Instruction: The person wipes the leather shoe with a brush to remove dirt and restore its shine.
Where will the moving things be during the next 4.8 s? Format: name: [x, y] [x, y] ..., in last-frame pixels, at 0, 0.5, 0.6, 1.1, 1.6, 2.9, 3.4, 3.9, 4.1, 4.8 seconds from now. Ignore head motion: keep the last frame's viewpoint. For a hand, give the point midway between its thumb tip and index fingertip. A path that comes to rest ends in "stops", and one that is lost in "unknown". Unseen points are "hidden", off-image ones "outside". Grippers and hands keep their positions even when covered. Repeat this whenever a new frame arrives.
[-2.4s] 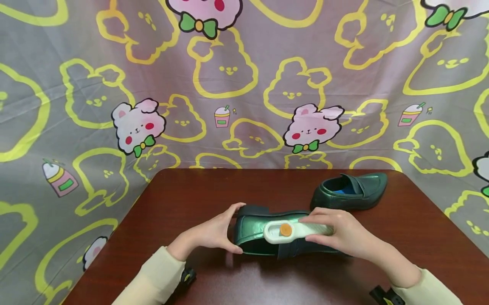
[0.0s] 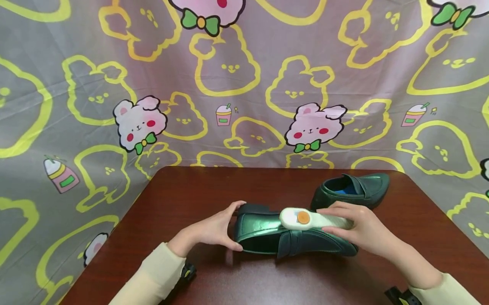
pale green shoe brush with orange button: [314, 220] [323, 205] [326, 202] [316, 227] [330, 218] [352, 213] [339, 235] [353, 224] [343, 238] [355, 233]
right hand: [321, 224] [328, 211] [332, 209] [325, 230] [337, 223] [357, 218] [347, 237] [359, 228] [350, 239] [362, 236]

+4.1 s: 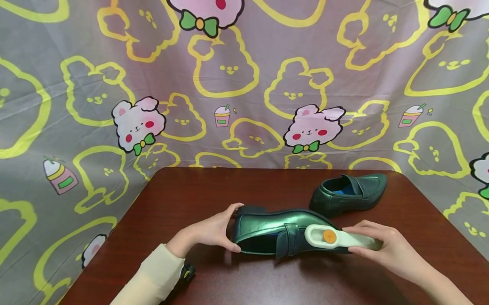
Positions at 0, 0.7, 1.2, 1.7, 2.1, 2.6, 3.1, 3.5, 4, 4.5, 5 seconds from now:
pale green shoe brush with orange button: [342, 239] [353, 234] [361, 223] [359, 241] [376, 230] [365, 245] [383, 236] [359, 221] [352, 213] stops
right hand: [348, 240] [360, 237] [367, 229] [368, 243] [382, 234] [370, 248] [388, 238] [365, 225] [359, 216] stops

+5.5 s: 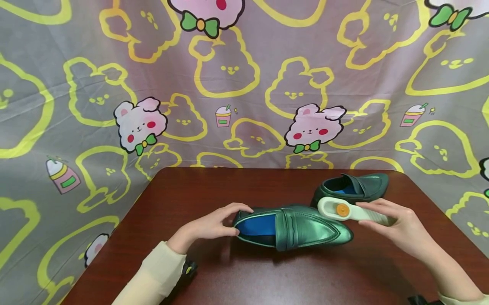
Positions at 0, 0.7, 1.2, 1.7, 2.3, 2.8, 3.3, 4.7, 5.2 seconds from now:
dark green leather loafer: [290, 228] [288, 224] [286, 230] [284, 231] [263, 222] [237, 205] [234, 194] [239, 189] [239, 189]
pale green shoe brush with orange button: [354, 213] [354, 213] [355, 212] [356, 212] [351, 215] [350, 214] [349, 215] [366, 216] [382, 215]
left hand: [245, 222] [249, 222] [248, 224] [244, 228] [221, 218] [202, 203] [200, 191] [250, 192] [297, 188]
right hand: [361, 215] [361, 215] [362, 215] [363, 215] [358, 217] [357, 217] [356, 217] [372, 220] [388, 218]

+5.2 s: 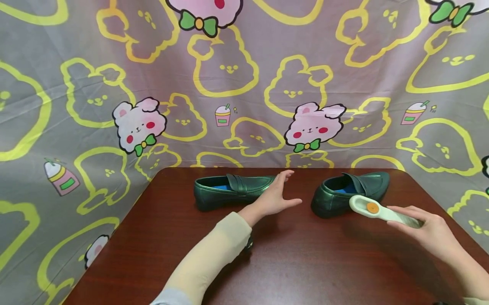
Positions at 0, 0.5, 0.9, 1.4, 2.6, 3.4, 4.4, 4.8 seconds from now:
dark green leather loafer: [351, 191] [351, 191] [353, 192] [353, 197] [307, 214] [305, 214] [301, 221] [300, 221]
pale green shoe brush with orange button: [384, 213] [400, 213] [409, 212] [408, 209] [362, 200] [348, 197] [354, 192] [352, 192]
left hand: [297, 187] [323, 190] [330, 197] [315, 198] [264, 217] [268, 215] [258, 215] [254, 211]
right hand: [390, 216] [407, 215] [415, 215] [416, 212] [367, 201] [353, 199] [360, 194] [357, 195]

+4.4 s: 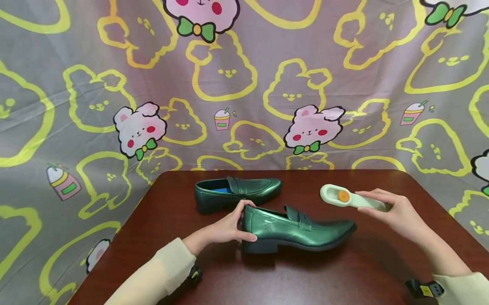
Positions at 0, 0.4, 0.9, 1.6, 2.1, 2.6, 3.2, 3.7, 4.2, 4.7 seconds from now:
dark green leather loafer: [296, 230] [296, 231] [295, 229] [296, 232] [280, 234] [293, 225] [292, 228] [289, 231] [293, 225] [283, 215]
pale green shoe brush with orange button: [354, 200] [352, 200] [350, 198] [292, 216] [264, 220] [275, 193] [278, 211] [280, 215] [290, 198] [284, 229]
right hand: [360, 202] [357, 202] [356, 201] [299, 220] [270, 224] [280, 198] [283, 214] [286, 218] [295, 202] [290, 231]

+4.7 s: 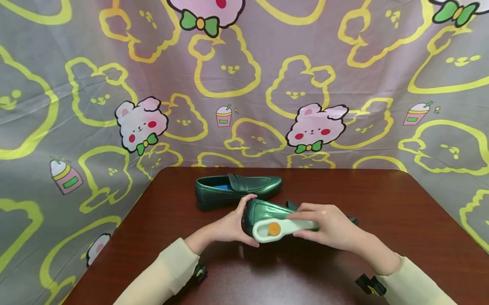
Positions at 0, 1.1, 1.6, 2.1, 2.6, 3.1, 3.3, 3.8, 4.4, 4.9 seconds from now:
dark green leather loafer: [284, 213] [292, 227] [294, 223] [294, 219] [286, 209] [294, 219] [295, 219] [287, 212] [295, 221] [294, 223]
pale green shoe brush with orange button: [285, 227] [289, 214] [293, 207] [297, 196] [297, 220] [301, 199] [302, 197] [297, 224] [306, 200] [297, 207]
right hand: [291, 229] [295, 215] [300, 210] [304, 200] [303, 221] [306, 203] [309, 200] [303, 224] [311, 204] [303, 211]

